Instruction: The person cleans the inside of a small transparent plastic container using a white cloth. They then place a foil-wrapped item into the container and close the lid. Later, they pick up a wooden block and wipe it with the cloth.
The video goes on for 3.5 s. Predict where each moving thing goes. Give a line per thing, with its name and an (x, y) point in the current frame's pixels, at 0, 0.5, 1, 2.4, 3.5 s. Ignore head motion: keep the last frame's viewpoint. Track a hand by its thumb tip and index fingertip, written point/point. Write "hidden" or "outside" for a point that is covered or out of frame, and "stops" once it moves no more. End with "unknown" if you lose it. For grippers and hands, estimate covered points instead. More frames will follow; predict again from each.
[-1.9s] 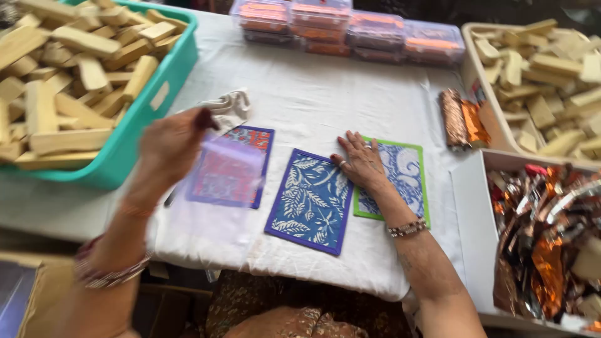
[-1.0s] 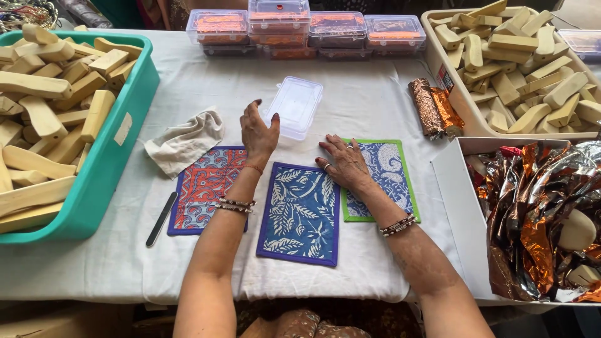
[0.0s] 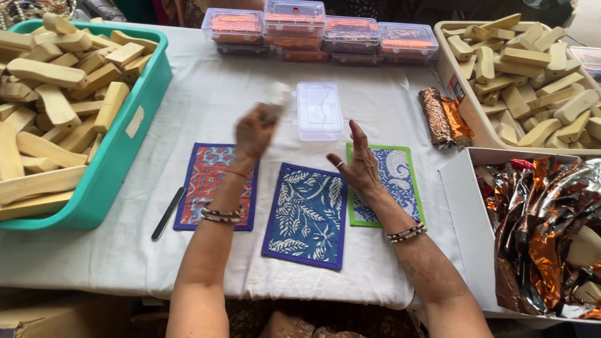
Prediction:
small empty transparent plastic container: (318, 110) (318, 110) (325, 108) (322, 115) (336, 146)
white cloth: (274, 101) (340, 143) (349, 139) (366, 132) (356, 126)
left hand: (278, 117)/(274, 111) (330, 115)/(327, 108) (318, 106)/(305, 80) (297, 96)/(282, 90) (336, 157)/(318, 126)
right hand: (326, 158)/(353, 121) (349, 142)/(352, 133) (350, 148)/(353, 129) (353, 136)/(354, 132) (351, 139)/(354, 122)

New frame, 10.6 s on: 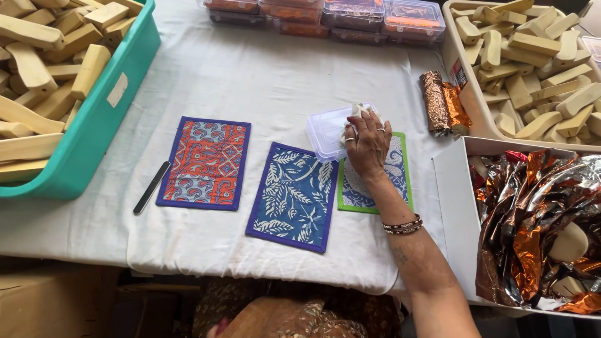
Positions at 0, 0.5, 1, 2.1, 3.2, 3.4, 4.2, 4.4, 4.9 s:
small empty transparent plastic container: (340, 131) (339, 132) (344, 132) (339, 131) (344, 132) (343, 130) (349, 120) (342, 114) (343, 131)
white cloth: (355, 122) (354, 122) (358, 122) (360, 121) (343, 114) (370, 107) (386, 108) (378, 106) (380, 112)
right hand: (350, 127)/(350, 119) (350, 128)/(349, 120) (359, 132)/(357, 117) (350, 127)/(355, 110) (337, 128)/(338, 110) (366, 120)/(370, 103) (378, 120)/(387, 106) (374, 121)/(385, 100) (388, 116)/(385, 100)

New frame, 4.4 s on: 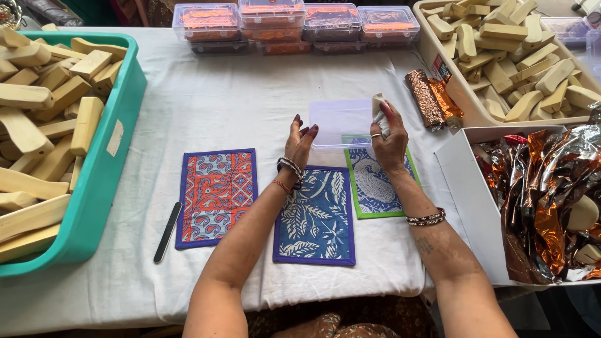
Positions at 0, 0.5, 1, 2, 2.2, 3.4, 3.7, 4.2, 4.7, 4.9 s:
small empty transparent plastic container: (343, 123) (348, 139) (336, 128) (351, 124) (328, 110) (355, 129) (345, 124) (339, 133) (326, 123) (332, 124)
white cloth: (378, 110) (381, 115) (375, 119) (379, 125) (351, 140) (327, 125) (377, 99) (375, 115) (367, 127) (372, 130)
left hand: (317, 130)/(297, 114) (330, 137)/(308, 108) (308, 126)/(292, 110) (336, 138)/(325, 122) (314, 126)/(308, 118) (338, 142)/(320, 127) (338, 140)/(318, 125) (322, 136)/(301, 107) (296, 124)/(289, 113) (301, 123)/(290, 111)
right hand: (376, 125)/(384, 103) (390, 118)/(383, 103) (384, 119)/(373, 104) (393, 113)/(384, 97) (362, 128)/(357, 109) (336, 141)/(336, 119) (369, 118)/(375, 98) (380, 118)/(380, 106) (379, 120)/(365, 112) (383, 119)/(368, 111)

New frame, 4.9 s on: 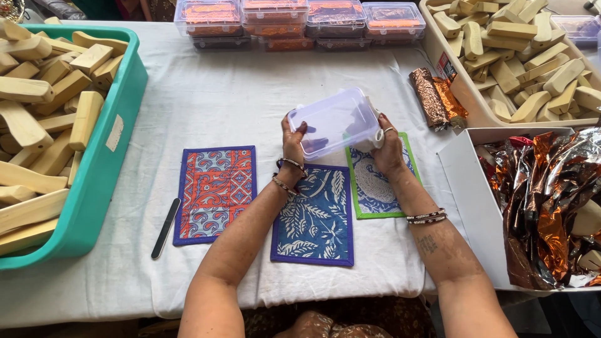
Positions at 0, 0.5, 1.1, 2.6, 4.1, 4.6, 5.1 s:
small empty transparent plastic container: (332, 123) (334, 127) (345, 124) (341, 133) (325, 116) (342, 121) (320, 102)
white cloth: (373, 130) (371, 131) (372, 129) (359, 108) (363, 133) (371, 124) (356, 130)
left hand: (302, 121)/(291, 109) (304, 125)/(298, 112) (337, 145)/(320, 120) (327, 131)/(309, 111) (296, 123)/(284, 112) (340, 145)/(316, 118) (319, 130)/(286, 110)
right hand: (384, 119)/(369, 110) (383, 118)/(365, 108) (387, 115)/(366, 107) (358, 120)/(363, 100) (376, 119)/(365, 108) (371, 120)/(365, 106) (354, 128)/(356, 114)

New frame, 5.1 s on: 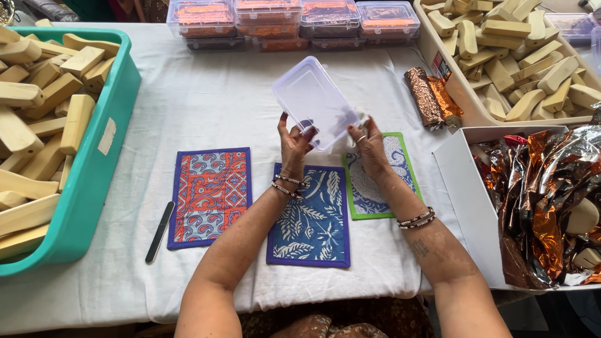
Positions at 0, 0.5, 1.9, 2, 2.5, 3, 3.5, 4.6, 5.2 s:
small empty transparent plastic container: (316, 103) (345, 130) (350, 136) (349, 137) (339, 112) (340, 125) (324, 111) (338, 123) (314, 102)
white cloth: (352, 131) (389, 107) (383, 107) (384, 107) (377, 120) (368, 116) (362, 124) (381, 113) (332, 138)
left hand: (316, 131)/(282, 111) (333, 141)/(309, 115) (316, 132)/(305, 108) (322, 133)/(312, 112) (308, 132)/(286, 112) (329, 138)/(310, 116) (305, 125)/(283, 113) (322, 132)/(297, 115) (271, 123)/(286, 115)
right hand: (350, 129)/(353, 115) (380, 119)/(386, 106) (398, 112)/(384, 96) (400, 111)/(382, 98) (378, 116)/(378, 104) (381, 116)/(359, 110) (363, 125)/(365, 112) (385, 115)/(388, 104) (329, 152)/(338, 123)

